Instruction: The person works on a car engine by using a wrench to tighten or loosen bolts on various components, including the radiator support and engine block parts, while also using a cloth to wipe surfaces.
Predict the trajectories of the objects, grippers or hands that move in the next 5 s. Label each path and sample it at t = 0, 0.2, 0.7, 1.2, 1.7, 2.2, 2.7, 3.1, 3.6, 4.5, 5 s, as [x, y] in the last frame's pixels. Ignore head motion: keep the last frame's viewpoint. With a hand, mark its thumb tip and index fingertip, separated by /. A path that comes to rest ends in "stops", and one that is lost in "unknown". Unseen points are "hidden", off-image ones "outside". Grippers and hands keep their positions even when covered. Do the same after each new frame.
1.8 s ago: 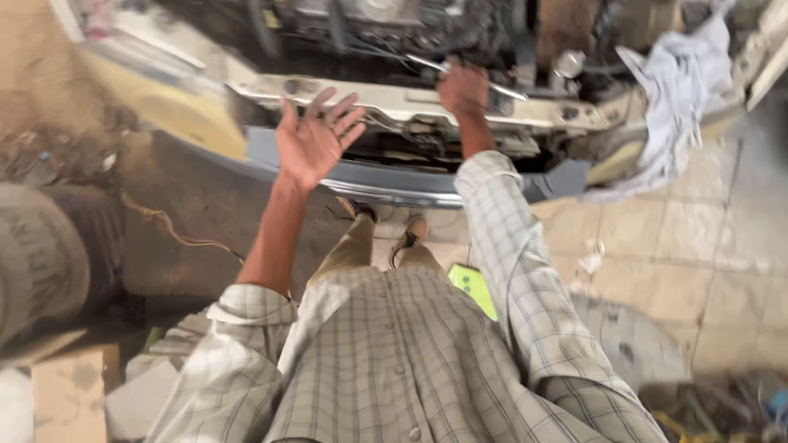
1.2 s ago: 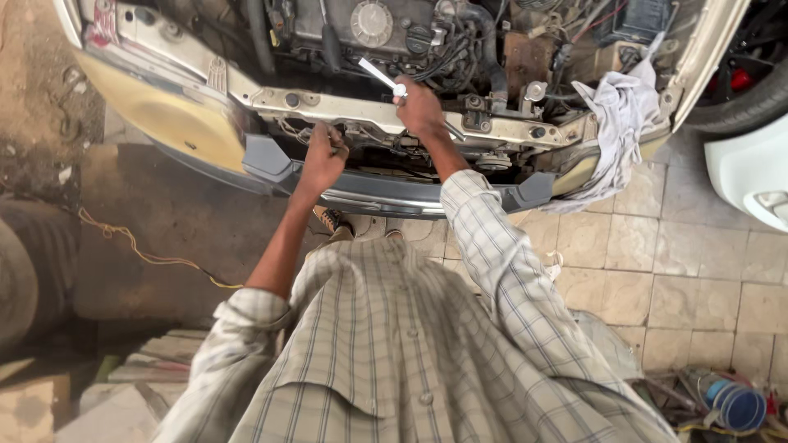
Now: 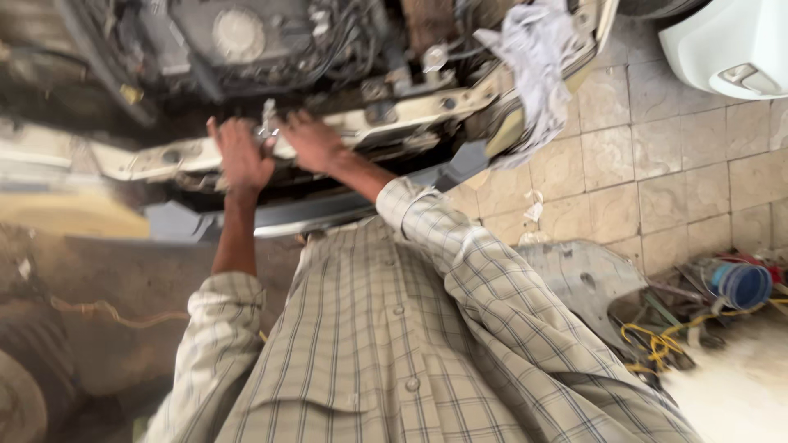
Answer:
chrome T-handle socket wrench: [276, 129] [280, 124] [283, 106] [292, 112] [294, 114] [293, 113] [294, 114] [296, 110] [297, 117] [310, 117] [311, 120]
left hand: [271, 140]/[252, 130] [267, 129]/[245, 127] [260, 112]/[238, 125] [269, 117]/[252, 132] [269, 116]/[250, 134] [269, 116]/[253, 136] [269, 116]/[252, 135] [272, 113]/[253, 131] [272, 119]/[253, 138] [283, 118]/[266, 135] [282, 121]/[267, 139]
right hand: [304, 150]/[275, 116] [316, 147]/[298, 111] [352, 116]/[348, 85] [352, 110]/[349, 75] [352, 114]/[351, 81] [353, 116]/[351, 86] [354, 114]/[354, 88] [356, 110]/[356, 84] [359, 109]/[361, 85] unknown

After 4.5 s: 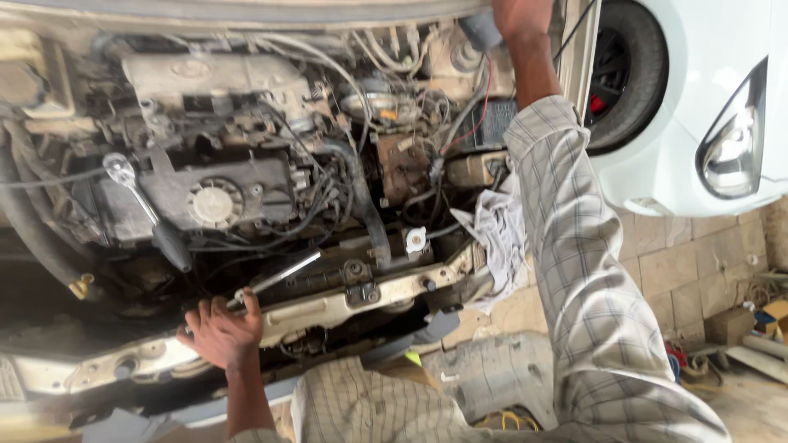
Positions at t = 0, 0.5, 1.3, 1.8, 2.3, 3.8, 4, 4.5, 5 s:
small silver spanner: hidden hidden hidden hidden hidden [309, 176] [306, 175] [315, 127] [304, 119]

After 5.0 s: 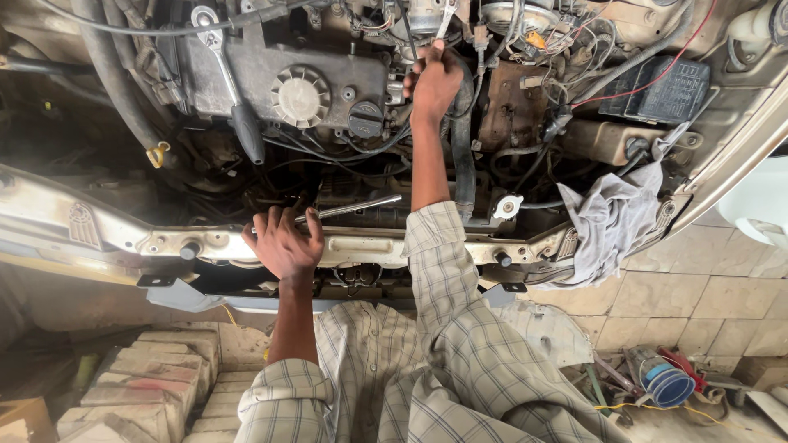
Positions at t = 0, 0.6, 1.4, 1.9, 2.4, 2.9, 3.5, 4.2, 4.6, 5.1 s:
chrome T-handle socket wrench: [346, 209] [346, 207] [347, 207] [337, 200] [338, 204] [339, 201] [338, 199] [329, 205] [327, 199] [324, 198]
small silver spanner: [442, 31] [454, 34] [437, 28] [450, 31] [444, 25] [438, 20] [438, 33] hidden hidden [429, 92]
left hand: [308, 207]/[296, 207] [309, 206]/[295, 204] [312, 207]/[299, 201] [299, 198]/[288, 194] [298, 203]/[287, 196] [299, 199]/[287, 195] [298, 200]/[286, 205] [290, 203]/[278, 205] [289, 200]/[279, 203] [284, 198]/[274, 188]
right hand: [438, 46]/[421, 54] [454, 55]/[441, 54] [428, 32]/[411, 37] [449, 42]/[439, 36] [433, 15]/[426, 13] [434, 27]/[418, 25] [433, 49]/[418, 56] [404, 29]/[398, 19] [438, 25]/[429, 31] [429, 95]/[448, 81]

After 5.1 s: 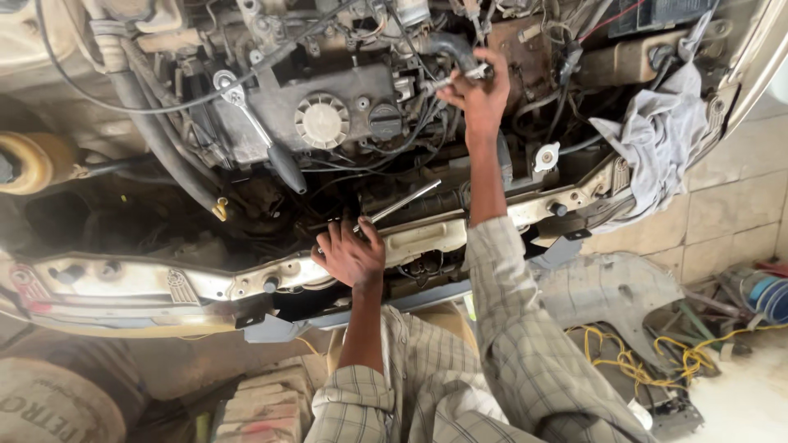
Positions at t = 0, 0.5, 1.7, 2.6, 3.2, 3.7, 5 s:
chrome T-handle socket wrench: [394, 207] [391, 209] [398, 203] [397, 207] [387, 186] [334, 86] [327, 85]
small silver spanner: [458, 78] hidden hidden hidden [502, 179] [487, 188] [486, 185]
left hand: [361, 218]/[347, 213] [360, 219]/[352, 227] [362, 218]/[349, 216] [356, 220]/[347, 223] [354, 199]/[343, 219] [322, 120]/[328, 151] [332, 125]/[349, 137]
right hand: [459, 80]/[473, 61] [445, 39]/[444, 31] [453, 33]/[439, 32] [432, 71]/[420, 84] [496, 187]/[491, 184] [491, 195]/[490, 200] [490, 193]/[488, 196]

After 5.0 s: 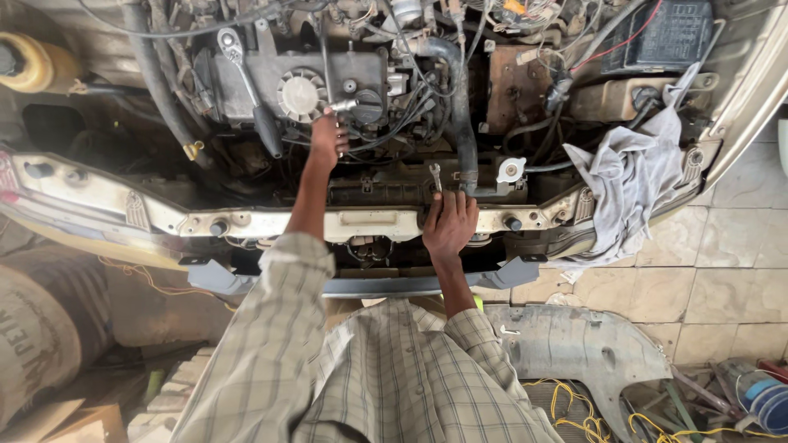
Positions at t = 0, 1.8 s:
small silver spanner: [438, 185] [446, 39]
right hand: [439, 193]/[440, 197] [445, 26]/[440, 26]

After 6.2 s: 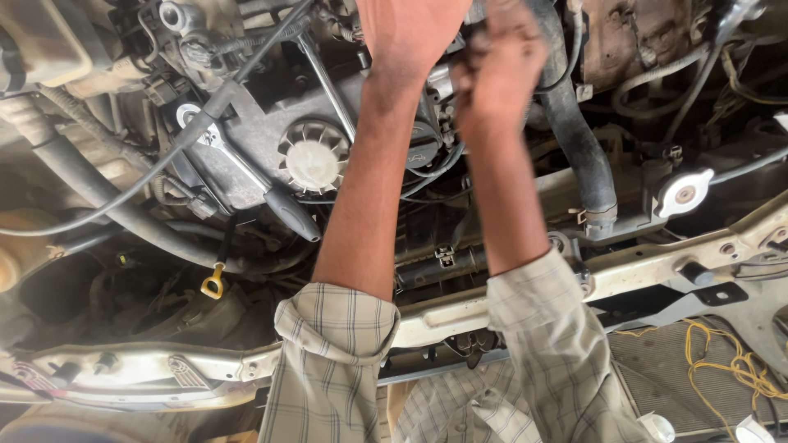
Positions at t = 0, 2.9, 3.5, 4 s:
right hand: [499, 1]/[493, 16] [725, 238]/[709, 218] [736, 231]/[712, 212] [748, 225]/[719, 206]

